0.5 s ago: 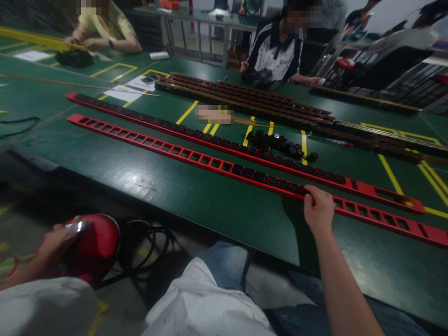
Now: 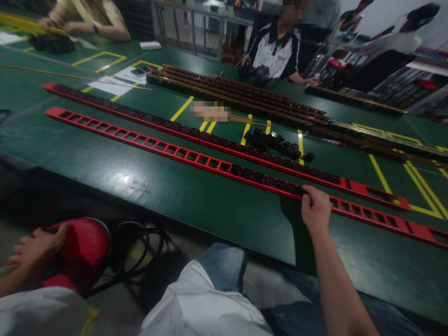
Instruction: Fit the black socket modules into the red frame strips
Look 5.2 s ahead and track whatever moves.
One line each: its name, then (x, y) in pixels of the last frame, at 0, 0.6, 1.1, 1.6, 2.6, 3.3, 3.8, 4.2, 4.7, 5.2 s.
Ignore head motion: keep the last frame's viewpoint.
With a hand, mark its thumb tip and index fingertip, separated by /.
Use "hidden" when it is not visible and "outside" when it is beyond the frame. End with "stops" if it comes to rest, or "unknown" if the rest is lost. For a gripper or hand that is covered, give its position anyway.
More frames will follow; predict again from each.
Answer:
red frame strip, partly filled: (237, 172) (237, 172) (220, 170) (198, 164) (210, 167) stops
black socket module: (308, 157) (308, 157) (308, 157) (308, 157) (309, 161) (302, 175) (292, 189) (285, 194) (281, 193) (281, 192)
left hand: (69, 223)/(41, 229) (179, 180)/(178, 171) (246, 185)/(244, 170) (215, 177)/(216, 165) (280, 192)/(278, 178) (277, 189)/(278, 180) (275, 190)/(274, 184) stops
right hand: (305, 194)/(300, 187) (306, 196)/(304, 187) (303, 198)/(304, 188) (290, 199)/(290, 189) (313, 164)/(309, 162) (302, 177)/(308, 167) (293, 190)/(300, 185) (281, 193)/(294, 193) (279, 194)/(289, 194) (280, 193)/(286, 190)

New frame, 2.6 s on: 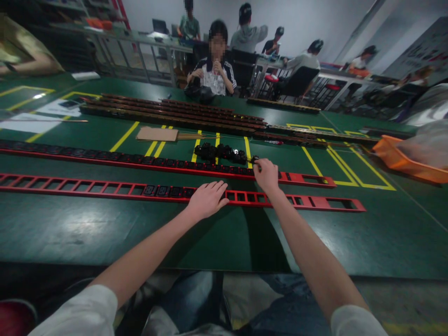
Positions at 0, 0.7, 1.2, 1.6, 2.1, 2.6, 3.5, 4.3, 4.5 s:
black socket module: (255, 162) (250, 177) (244, 192) (239, 198) (236, 198) stops
right hand: (255, 166)/(253, 164) (246, 181)/(249, 169) (239, 195)/(243, 188) (230, 200)/(240, 198) (229, 201)/(237, 200) (230, 200)/(234, 196) (236, 200)/(234, 197) stops

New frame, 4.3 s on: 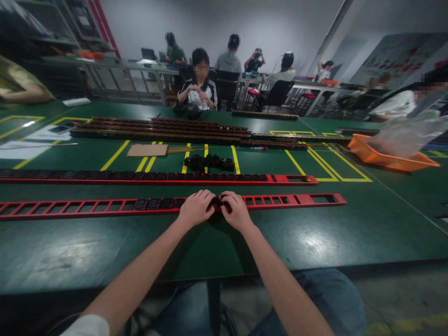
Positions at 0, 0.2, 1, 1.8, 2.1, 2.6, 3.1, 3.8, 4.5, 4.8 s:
left hand: (212, 205)/(215, 199) (212, 205)/(215, 199) (214, 204)/(215, 199) (213, 204)/(215, 198) (214, 204)/(215, 199) (215, 204)/(215, 199) (215, 204)/(215, 199) (193, 167)/(197, 160) (191, 170)/(192, 162) (195, 169)/(195, 162)

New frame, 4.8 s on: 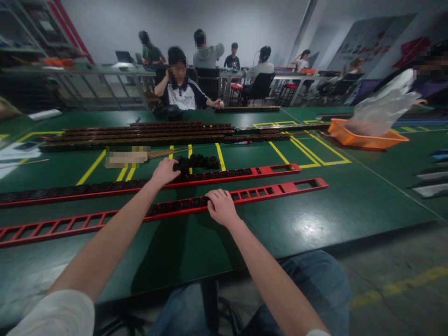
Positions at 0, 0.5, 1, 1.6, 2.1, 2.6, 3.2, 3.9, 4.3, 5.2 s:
black socket module: (176, 166) (185, 168) (184, 166) (212, 195) (222, 193) (219, 200) stops
left hand: (179, 170)/(178, 164) (189, 169)/(186, 168) (185, 168)/(184, 166) (205, 195)/(208, 192) (207, 204)/(210, 197) stops
right hand: (209, 201)/(204, 198) (210, 201)/(205, 198) (209, 201)/(205, 197) (212, 198)/(212, 184) (221, 195)/(221, 182) (218, 201)/(214, 192) (218, 203)/(213, 193) stops

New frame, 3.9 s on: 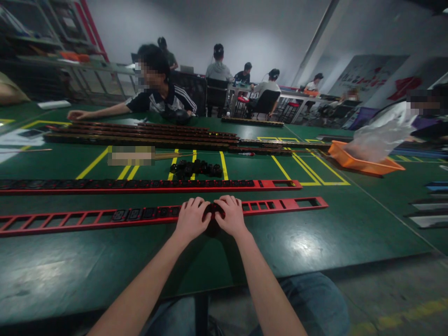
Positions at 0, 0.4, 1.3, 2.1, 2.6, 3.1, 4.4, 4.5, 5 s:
right hand: (218, 212)/(214, 202) (217, 212)/(214, 203) (217, 212)/(213, 204) (218, 211)/(214, 205) (219, 211)/(214, 205) (220, 205)/(216, 205) (222, 204)/(218, 206) stops

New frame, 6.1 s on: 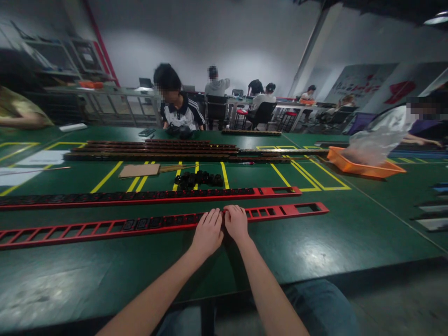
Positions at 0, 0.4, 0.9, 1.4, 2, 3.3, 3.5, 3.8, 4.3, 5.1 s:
black socket module: hidden hidden (185, 182) (205, 191) (212, 214) (215, 217) (215, 217) (214, 220) (215, 217) (207, 217)
left hand: (219, 230)/(224, 213) (206, 203)/(209, 199) (187, 186)/(185, 181) (200, 194)/(202, 184) (206, 217)/(210, 204) (214, 222)/(214, 208) (212, 223)/(215, 208) (214, 223)/(215, 210) (213, 222)/(214, 210) (205, 223)/(211, 211)
right hand: (228, 211)/(223, 211) (228, 211)/(223, 212) (227, 212)/(223, 212) (228, 212)/(223, 212) (230, 211)/(225, 209) (223, 216)/(217, 213) (222, 217)/(216, 213) (221, 218)/(217, 216) (225, 217)/(219, 218) (230, 211)/(224, 210)

